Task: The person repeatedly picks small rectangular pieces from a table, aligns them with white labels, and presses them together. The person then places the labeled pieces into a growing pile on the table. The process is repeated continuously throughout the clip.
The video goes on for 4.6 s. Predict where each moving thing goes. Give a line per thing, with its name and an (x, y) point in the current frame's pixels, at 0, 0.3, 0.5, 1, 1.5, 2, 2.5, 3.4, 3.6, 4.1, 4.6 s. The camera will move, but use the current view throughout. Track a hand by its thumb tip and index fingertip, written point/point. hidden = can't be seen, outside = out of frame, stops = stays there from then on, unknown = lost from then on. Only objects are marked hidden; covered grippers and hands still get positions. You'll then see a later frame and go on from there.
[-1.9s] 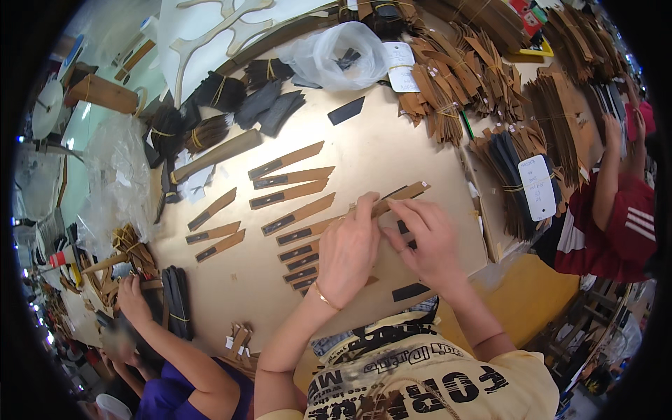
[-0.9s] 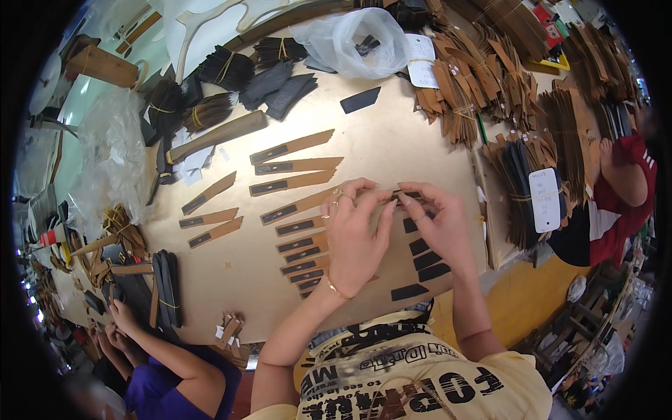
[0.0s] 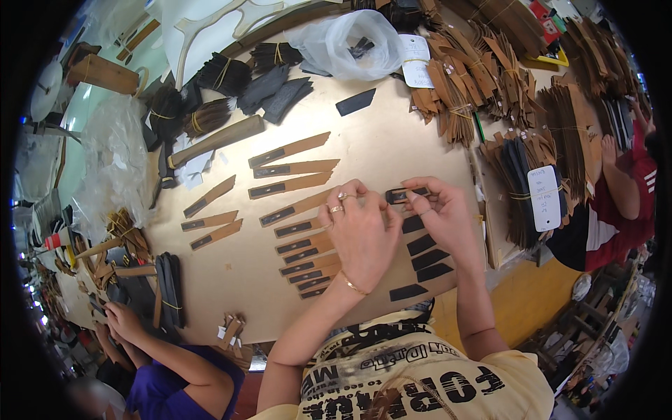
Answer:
brown leather strip with black end: (405, 195) (406, 194) (409, 193) (410, 190) (411, 191) (406, 192) (402, 199) (397, 186) (359, 260) (231, 324) (234, 326)
brown leather strip with black end: (216, 234) (216, 234) (216, 234) (216, 234) (216, 234) (216, 234) (216, 234) (216, 234) (216, 234) (214, 236) (228, 290)
small white paper label: hidden hidden hidden hidden hidden (382, 195) (381, 195) (395, 188) (338, 244) (237, 336) (238, 338)
left hand: (388, 208)/(380, 206) (392, 203)/(388, 195) (392, 198)/(391, 193) (170, 184)/(166, 186) (191, 179)/(189, 175) (363, 220)/(378, 207) (365, 220)/(379, 208) (370, 258)/(361, 236) (344, 284)/(338, 255) (230, 333)/(219, 325) (239, 281)/(228, 264)
right hand: (411, 195)/(403, 184) (409, 195)/(401, 184) (409, 195)/(401, 184) (414, 190)/(406, 182) (414, 191)/(406, 183) (409, 193)/(400, 183) (405, 207)/(397, 188) (407, 203)/(412, 189) (351, 278)/(348, 266) (246, 246)/(224, 236) (261, 276)/(239, 268)

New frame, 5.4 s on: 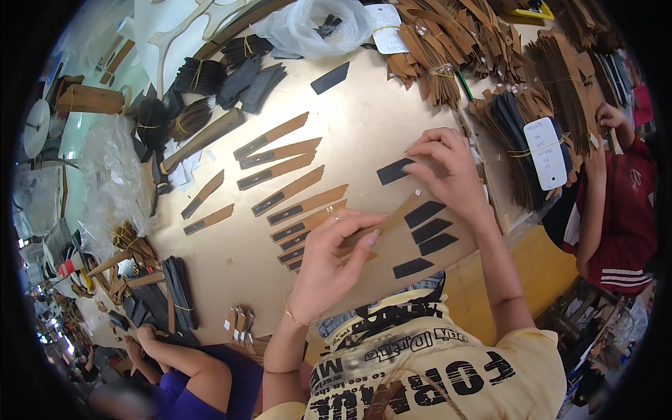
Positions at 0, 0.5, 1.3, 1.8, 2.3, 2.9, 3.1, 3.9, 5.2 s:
brown leather strip with black end: (386, 224) (391, 186) (388, 177) (388, 176) (390, 175) (394, 173) (395, 173) (396, 172) (387, 176)
black angled patch: (396, 171) (392, 168) (395, 156) stops
left hand: (374, 237)/(382, 221) (372, 196)/(365, 183) (367, 188)/(360, 179) (369, 188)/(365, 178) (368, 200)/(381, 182) (370, 201)/(378, 184) (370, 207)/(375, 182) (370, 200)/(379, 181) (403, 211)/(414, 175)
right hand: (410, 176)/(414, 152) (410, 181)/(410, 168) (404, 174)/(411, 153) (404, 173)/(412, 153) (403, 175)/(412, 155) (417, 170)/(424, 144) (417, 169)/(427, 144) (430, 164)/(431, 155) (427, 162)/(435, 160)

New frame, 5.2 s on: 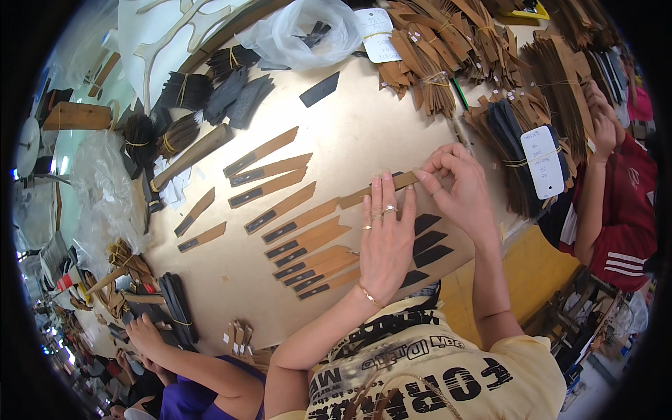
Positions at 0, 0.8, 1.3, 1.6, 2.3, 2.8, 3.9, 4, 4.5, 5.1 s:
brown leather strip with black end: (380, 189) (380, 189) (381, 189) (387, 185) (400, 179) (405, 174) (399, 174) (398, 175) (388, 184) (387, 184)
black angled patch: (395, 175) (395, 175) (387, 178) (392, 175) (383, 186) (383, 190) (393, 182) (394, 181) (394, 174) (397, 172)
small white paper label: hidden hidden hidden hidden hidden (182, 202) (375, 188) (375, 189) (372, 183) (365, 184)
left hand: (397, 222)/(408, 186) (398, 218)/(403, 182) (358, 207)/(351, 189) (379, 209)/(371, 197) (382, 201)/(376, 199) (185, 193)/(176, 191) (355, 208)/(368, 189) (351, 206)/(370, 189) (348, 207)/(367, 194) (401, 225)/(397, 189)
right hand: (421, 173)/(430, 171) (423, 176)/(424, 166) (410, 205)/(398, 178) (385, 212)/(381, 185) (405, 181)/(399, 174) (406, 177)/(400, 170) (398, 181)/(393, 174) (397, 182)/(392, 176) (391, 211)/(381, 192) (421, 177)/(427, 162)

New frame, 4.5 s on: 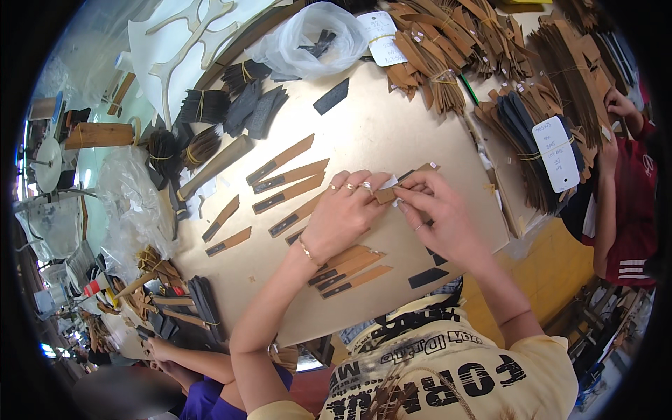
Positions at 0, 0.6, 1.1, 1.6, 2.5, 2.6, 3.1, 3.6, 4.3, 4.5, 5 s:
brown leather strip with black end: (404, 184) (407, 184) (404, 184) (403, 184) (405, 182) (405, 183) (411, 181) (411, 183) (409, 182) (411, 184) (386, 199)
black angled patch: (405, 175) (406, 173) (406, 174) (407, 173) (408, 172) (408, 171) (420, 167) (421, 169) (421, 169) (418, 169) (406, 167)
small white paper label: (390, 184) (386, 185) (383, 184) (383, 185) (390, 176) (391, 175) (395, 171) (395, 171) (396, 171) (394, 171) (363, 197)
left hand: (368, 208)/(385, 195) (420, 224)/(414, 188) (425, 219)/(416, 186) (428, 217)/(418, 186) (422, 214)/(411, 183) (411, 198)/(396, 171) (435, 209)/(430, 181) (435, 213)/(428, 180) (436, 213)/(427, 179) (434, 201)/(428, 167) (400, 205)/(387, 183)
right hand: (409, 210)/(398, 193) (436, 176)/(442, 161) (432, 172)/(440, 167) (434, 169)/(442, 167) (433, 167)/(441, 165) (433, 167)/(440, 165) (442, 165)/(448, 167) (440, 174)/(446, 173) (443, 167)/(449, 168) (442, 168)/(449, 166) (434, 192)/(443, 161)

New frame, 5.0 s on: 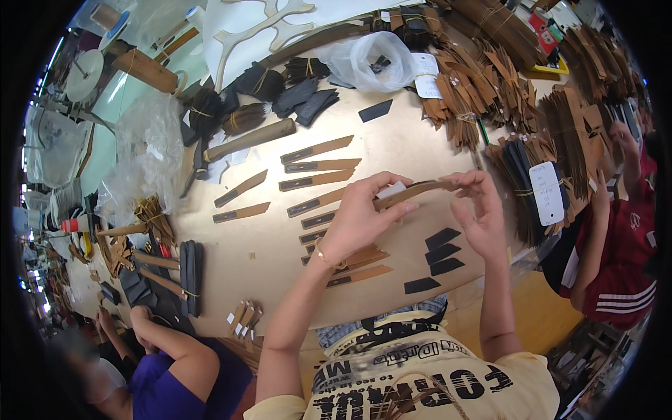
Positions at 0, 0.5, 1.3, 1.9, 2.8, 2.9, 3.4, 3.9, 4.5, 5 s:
brown leather strip with black end: (414, 191) (379, 220) (372, 228) (286, 274) (252, 319) stops
brown leather strip with black end: (242, 212) (242, 212) (242, 212) (242, 212) (242, 212) (242, 212) (242, 211) (323, 230) (449, 253) (432, 245)
black angled patch: (422, 183) (381, 208) (375, 214) (284, 262) hidden hidden hidden hidden hidden hidden
small white paper label: (392, 190) (361, 217) (359, 224) (273, 274) (251, 334) stops
small white paper label: hidden hidden (281, 228) (259, 278) (321, 253) (361, 250) (468, 185) (520, 230) hidden hidden
left hand: (412, 212)/(404, 193) (355, 226)/(352, 221) (279, 226)/(288, 215) (279, 285)/(274, 279) (322, 257)/(285, 215) (364, 257)/(328, 207) (259, 221)/(257, 207) (268, 220)/(275, 209) (433, 264)/(438, 225) (415, 257)/(413, 249)
right hand: (445, 204)/(456, 179) (386, 219)/(391, 186) (367, 229)/(389, 196) (373, 224)/(377, 184) (429, 217)/(429, 206) (405, 236)/(401, 227) (472, 186)/(466, 176) (523, 216)/(510, 223) (444, 258)/(438, 245) (445, 239)/(449, 233)

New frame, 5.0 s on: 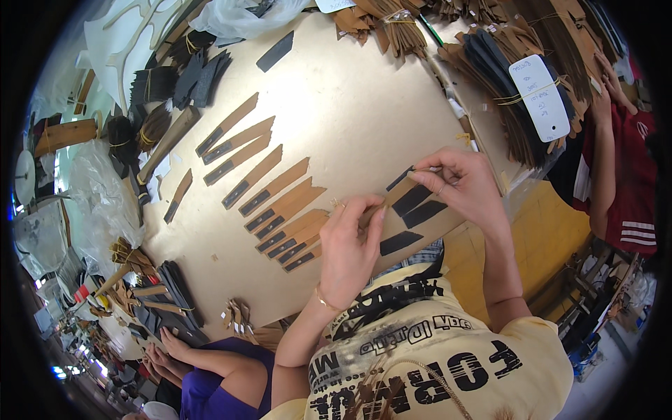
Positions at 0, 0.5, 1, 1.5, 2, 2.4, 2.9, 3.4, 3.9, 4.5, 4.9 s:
brown leather strip with black end: (395, 195) (398, 189) (398, 188) (401, 187) (404, 184) (404, 183) (394, 175) (360, 174) (377, 169) (384, 161) (384, 165)
black angled patch: (400, 178) (399, 177) (399, 177) (399, 177) (399, 177) (399, 177) (391, 166) (390, 164) (390, 161) (378, 161) (378, 164)
small white paper label: hidden hidden hidden hidden hidden hidden hidden hidden (264, 213) (357, 179) (356, 180)
left hand: (382, 211)/(378, 202) (385, 209)/(386, 195) (386, 210)/(390, 195) (384, 216)/(393, 194) (383, 217)/(391, 192) (385, 221)/(393, 185) (367, 194)/(369, 167) (388, 213)/(388, 195) (259, 213)/(262, 205) (349, 181)/(360, 165) (364, 181)/(367, 171)
right hand: (416, 178)/(420, 169) (421, 174)/(424, 166) (422, 173)/(425, 165) (426, 169)/(430, 161) (427, 161)/(433, 152) (428, 167)/(426, 156) (425, 155)/(416, 139) (393, 240)/(372, 94) (332, 191)/(349, 163) (398, 163)/(393, 157) (398, 170)/(395, 167)

